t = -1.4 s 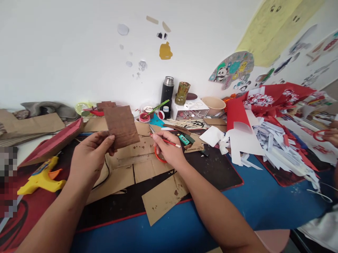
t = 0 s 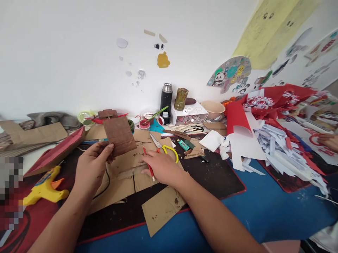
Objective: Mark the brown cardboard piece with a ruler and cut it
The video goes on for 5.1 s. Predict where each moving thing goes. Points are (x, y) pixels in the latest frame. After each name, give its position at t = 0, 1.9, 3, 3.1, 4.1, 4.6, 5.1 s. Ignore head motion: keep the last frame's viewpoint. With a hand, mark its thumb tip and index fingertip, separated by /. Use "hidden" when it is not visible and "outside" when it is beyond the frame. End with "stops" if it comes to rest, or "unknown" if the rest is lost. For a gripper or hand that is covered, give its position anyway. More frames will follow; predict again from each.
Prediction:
brown cardboard piece: (120, 136) hidden (120, 137) (120, 138) (121, 138) (129, 145) (139, 156)
scissors with yellow and orange handles: (163, 148) (159, 150) (163, 144) (163, 143) (165, 141) stops
red pencil: (149, 164) (165, 150) (164, 141) (164, 141) (157, 167) (160, 168) (170, 160)
clear plastic ruler: hidden hidden hidden hidden hidden (132, 166) (149, 160)
right hand: (140, 172)/(142, 163) (153, 154)/(158, 146) (160, 140)/(160, 139) (159, 139)/(159, 139) (147, 176)/(152, 167) (144, 166)/(153, 166) (155, 159)/(164, 161)

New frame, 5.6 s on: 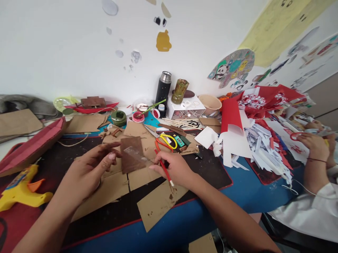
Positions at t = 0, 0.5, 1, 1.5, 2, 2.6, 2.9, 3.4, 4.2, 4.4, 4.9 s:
brown cardboard piece: (133, 154) (133, 154) (133, 154) (133, 154) (133, 154) (135, 150) (137, 150) (139, 149) (103, 130) (94, 129) (94, 134)
red pencil: (164, 168) (162, 165) (175, 161) (175, 161) (158, 166) (156, 166) (156, 166) (156, 168) (154, 154) (149, 152) (150, 153)
clear plastic ruler: (140, 157) (130, 170) (129, 190) (140, 173) (136, 170) (138, 168) (140, 167) (140, 167) (128, 151) (123, 149) (128, 151)
left hand: (117, 153)/(119, 145) (115, 174)/(114, 167) (100, 192)/(99, 194) (113, 180)/(111, 182) (122, 173)/(119, 176) (126, 163)/(121, 165) (128, 159)/(122, 164) (132, 158)/(126, 163) (113, 138)/(110, 138) (105, 137)/(102, 141) (116, 145)/(112, 146)
right hand: (146, 169)/(156, 167) (147, 165)/(151, 166) (159, 155)/(160, 162) (160, 155)/(160, 160) (143, 170)/(145, 162) (144, 169)/(146, 164) (143, 170)/(144, 162) (143, 171)/(145, 165) (136, 156)/(144, 153) (131, 154)/(139, 151) (135, 155)/(140, 153)

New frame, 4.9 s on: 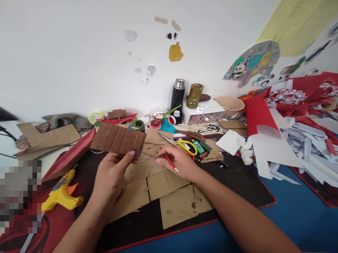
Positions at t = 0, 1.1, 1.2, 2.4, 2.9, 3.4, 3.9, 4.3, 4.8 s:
brown cardboard piece: (118, 140) (133, 144) (132, 144) (127, 143) (127, 144) (129, 145) stops
red pencil: (169, 160) (176, 159) (175, 159) (175, 161) (168, 162) (169, 160) (168, 161) stops
clear plastic ruler: (148, 157) (155, 157) stops
left hand: (137, 151)/(134, 152) (142, 152)/(136, 157) (143, 153)/(134, 160) (145, 155)/(138, 150) (144, 155)/(136, 151) (141, 154)/(133, 158) (143, 153)/(135, 155) (146, 155)/(137, 153) (146, 156)/(136, 154)
right hand: (154, 161)/(159, 160) (161, 159)/(163, 161) (162, 159)/(164, 161) (161, 160)/(163, 161) (154, 166)/(155, 153) (156, 164)/(155, 152) stops

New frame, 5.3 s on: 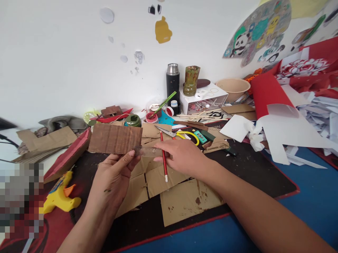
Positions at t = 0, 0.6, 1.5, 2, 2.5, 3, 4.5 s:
brown cardboard piece: (116, 140) (116, 139) (117, 139) (117, 140) (117, 140) (117, 139) (142, 134)
left hand: (139, 150)/(129, 147) (139, 150)/(130, 149) (139, 150)/(130, 150) (138, 149)/(131, 149) (136, 148)/(128, 150) (133, 148)/(127, 151) (140, 151)/(133, 137)

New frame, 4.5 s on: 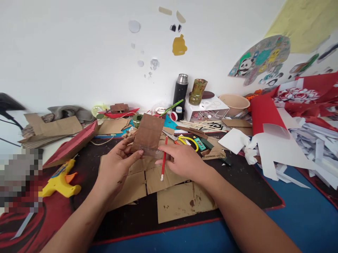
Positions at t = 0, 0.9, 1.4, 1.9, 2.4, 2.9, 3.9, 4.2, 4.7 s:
brown cardboard piece: (149, 134) (148, 130) (143, 129) (145, 130) (146, 131) stops
red pencil: (164, 158) (172, 158) (173, 157) (175, 156) (175, 156) (177, 154) stops
left hand: (146, 149)/(139, 136) (143, 146)/(138, 133) (140, 145)/(136, 132) (141, 145)/(137, 132) (141, 146)/(138, 133) (141, 146)/(136, 133) (139, 144)/(137, 136) (140, 147)/(137, 136) (140, 147)/(138, 136)
right hand: (155, 161)/(156, 152) (159, 156)/(160, 159) (159, 154)/(159, 156) (161, 153)/(163, 160) (161, 153)/(161, 157) (163, 150)/(165, 158) (164, 149)/(169, 158) (165, 149)/(168, 157) (165, 149)/(171, 158)

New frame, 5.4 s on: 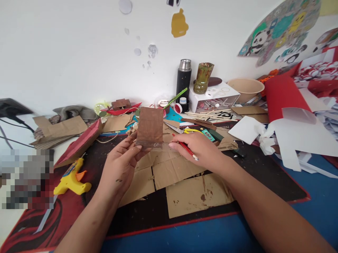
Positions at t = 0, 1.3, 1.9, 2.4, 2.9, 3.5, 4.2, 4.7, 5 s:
brown cardboard piece: (150, 127) (151, 126) (133, 123) stops
left hand: (145, 142)/(142, 132) (142, 139)/(141, 133) (126, 135)/(123, 133) stops

